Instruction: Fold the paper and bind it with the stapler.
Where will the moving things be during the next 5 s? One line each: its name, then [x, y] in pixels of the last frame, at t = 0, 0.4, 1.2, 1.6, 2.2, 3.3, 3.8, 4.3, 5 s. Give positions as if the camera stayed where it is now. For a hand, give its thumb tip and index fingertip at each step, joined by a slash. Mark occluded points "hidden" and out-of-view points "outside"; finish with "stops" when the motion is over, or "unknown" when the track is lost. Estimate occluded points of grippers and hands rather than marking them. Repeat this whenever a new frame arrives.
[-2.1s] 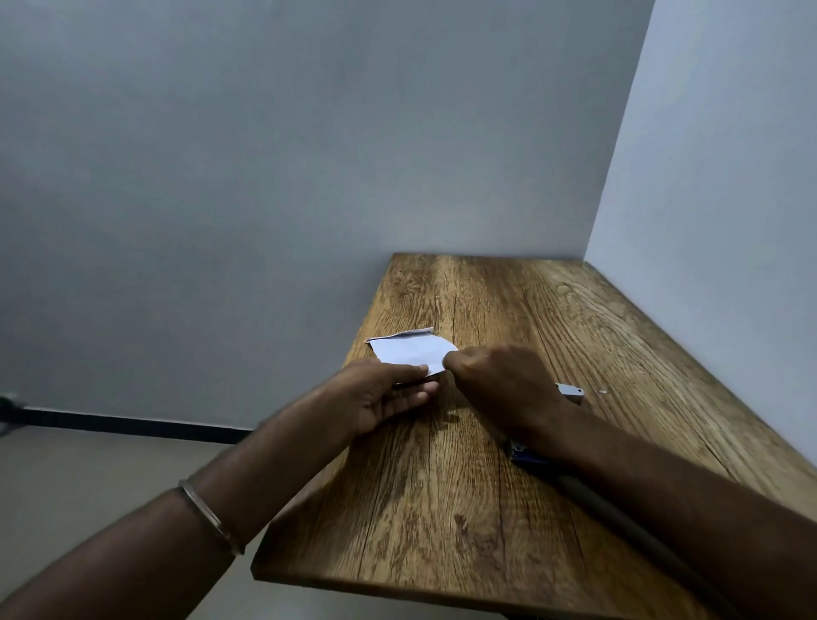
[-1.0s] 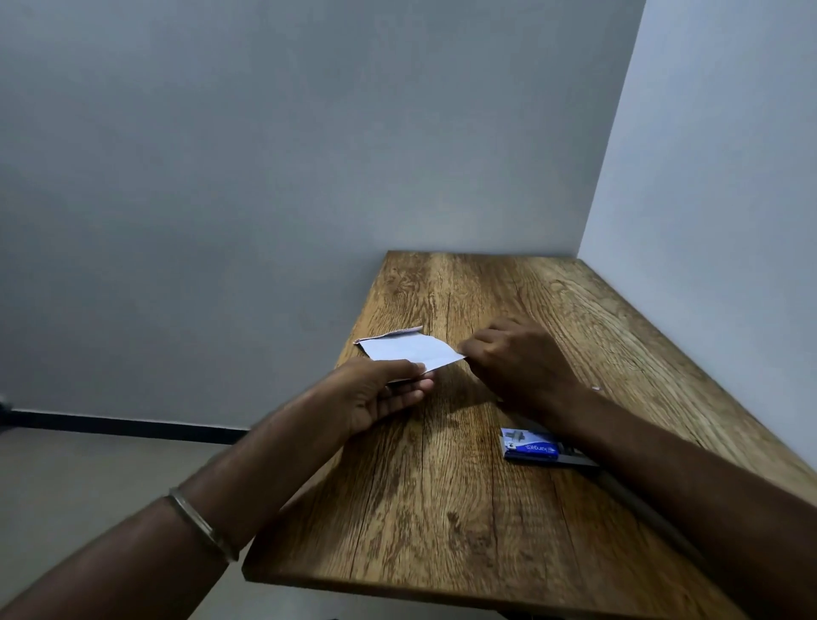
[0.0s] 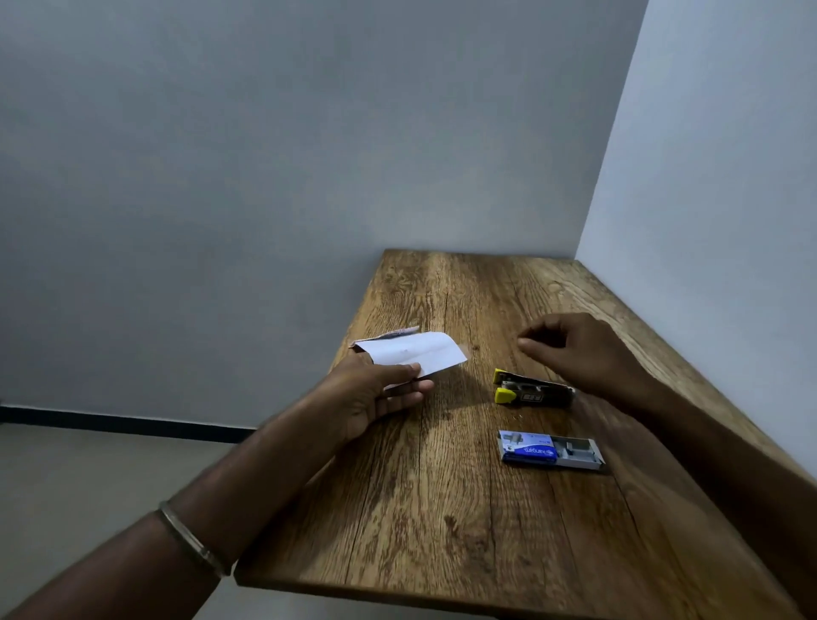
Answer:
white folded paper: [412, 350] [412, 345] [443, 283] [461, 327] [459, 332] [462, 334] [460, 329] [450, 327] [449, 331]
yellow-tipped metal stapler: [532, 390] [532, 382] [527, 348] [529, 354] [525, 361] [524, 356] [523, 361] [543, 357] [529, 382]
left hand: [423, 372]/[426, 334] [426, 370]/[427, 333] [463, 332]/[460, 327] [472, 343]/[467, 334] [478, 347]/[476, 324] [475, 345]/[466, 338] [471, 343]/[468, 332] [455, 337]/[444, 332] [453, 341]/[441, 337]
right hand: [519, 343]/[518, 335] [509, 398]/[505, 375] [507, 322]/[481, 352] [503, 322]/[485, 347] [496, 324]/[482, 343] [507, 309]/[488, 343] [507, 319]/[486, 352] [510, 339]/[518, 362] [507, 385]/[514, 376]

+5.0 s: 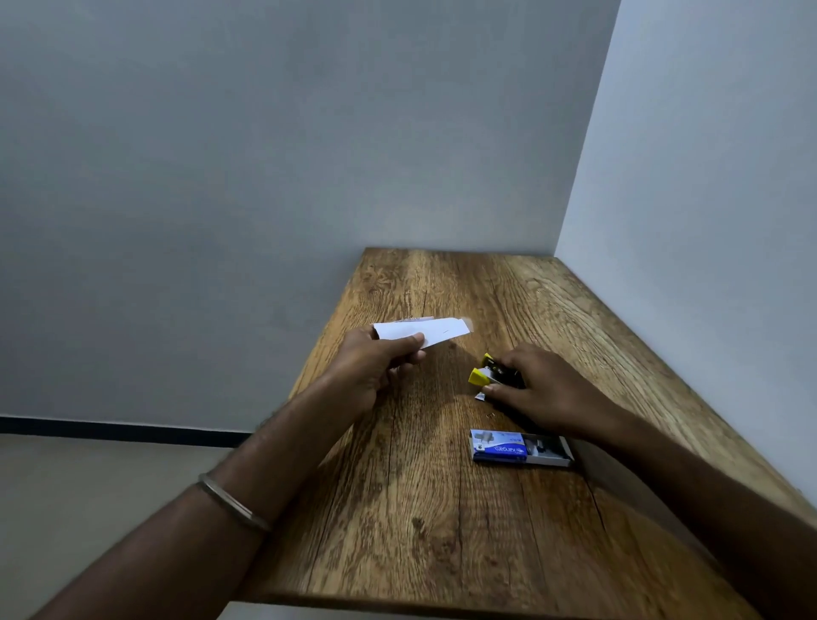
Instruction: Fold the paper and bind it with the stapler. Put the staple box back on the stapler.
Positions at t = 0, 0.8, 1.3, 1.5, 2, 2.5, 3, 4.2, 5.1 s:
white folded paper: [423, 330] [428, 329] [431, 310] [417, 315] [401, 337] [395, 303] [384, 263] stops
yellow-tipped metal stapler: [502, 380] [507, 396] stops
left hand: [426, 340]/[415, 336] [430, 339]/[418, 332] [408, 325]/[410, 319] [394, 330]/[374, 305] [374, 341]/[379, 332] [384, 330]/[382, 322] [385, 282]/[373, 280] [389, 287]/[386, 272] [491, 455]/[494, 408]
right hand: [480, 384]/[488, 375] [496, 308]/[486, 336] [468, 316]/[467, 295] [455, 325]/[452, 308] [433, 347]/[421, 336] [414, 331]/[429, 343] [400, 285]/[404, 274] [435, 283]/[442, 272] [573, 467]/[556, 438]

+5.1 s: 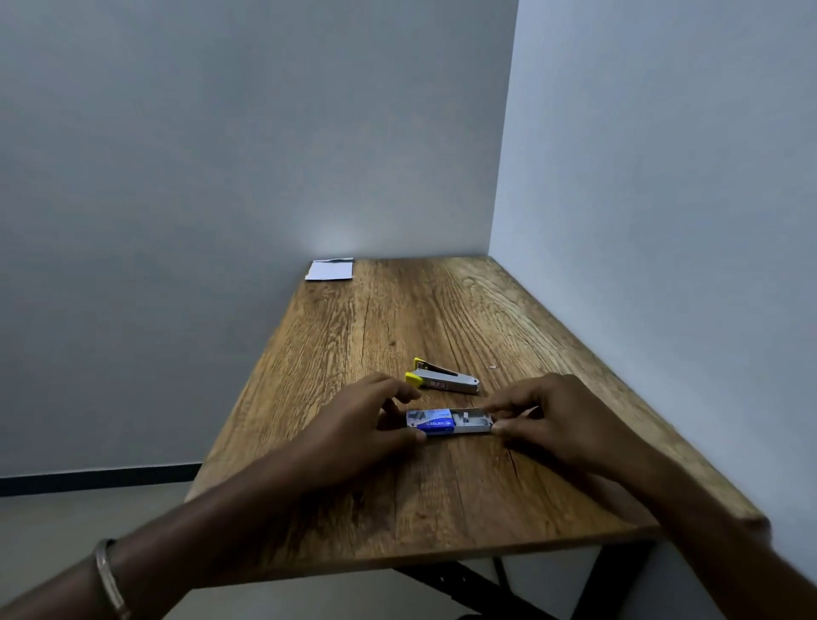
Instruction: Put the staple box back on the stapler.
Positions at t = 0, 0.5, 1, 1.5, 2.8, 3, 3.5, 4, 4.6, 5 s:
yellow-tipped metal stapler: [442, 377] [442, 377] [442, 377] [442, 377] [442, 377] [442, 377] [443, 384] [448, 388] [453, 375] [451, 328]
blue and white staple box: [443, 422] [436, 423] [436, 424] [435, 426] [445, 363] [443, 366] [445, 371] [452, 372] [454, 359] [453, 315]
left hand: [422, 429]/[423, 388] [422, 432]/[429, 404] [422, 433]/[429, 405] [420, 434]/[429, 404] [431, 365]/[441, 346] [428, 370]/[440, 350] [428, 385]/[438, 356] [427, 393]/[436, 354] [433, 376]/[443, 346] [438, 325]/[444, 303]
right hand: [493, 430]/[477, 407] [467, 435]/[455, 418] [459, 436]/[457, 424] [453, 437]/[463, 416] [456, 371]/[457, 361] [453, 378]/[457, 366] [462, 381]/[454, 362] [471, 388]/[464, 366] [473, 372]/[468, 355] [465, 325]/[461, 313]

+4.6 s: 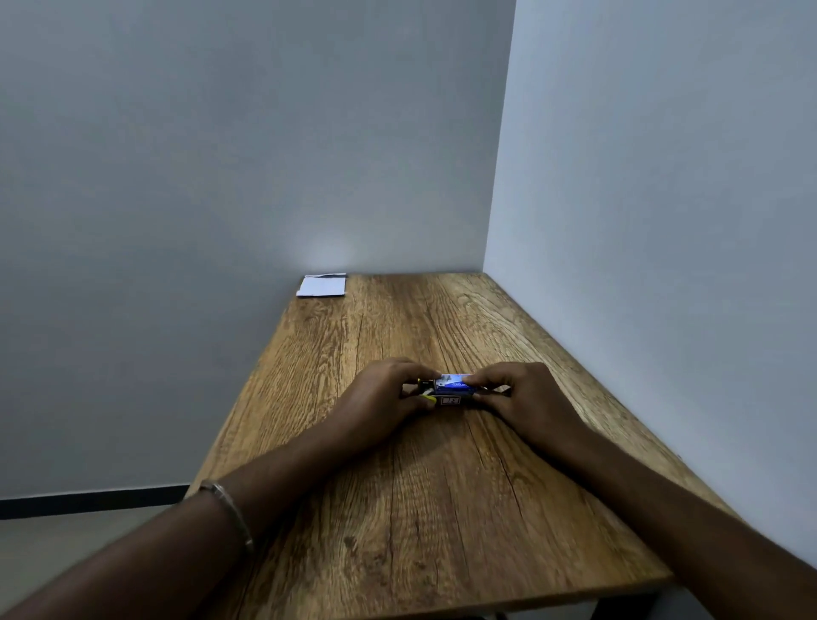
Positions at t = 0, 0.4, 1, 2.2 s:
yellow-tipped metal stapler: [451, 399] [447, 340] [441, 289] [439, 282]
blue and white staple box: [452, 382] [449, 334] [440, 286] [442, 277]
left hand: [430, 402]/[440, 370] [434, 345]/[440, 323] [428, 292]/[432, 278] [426, 285]/[430, 257]
right hand: [472, 397]/[467, 378] [462, 345]/[458, 332] [451, 294]/[448, 285] [450, 284]/[447, 265]

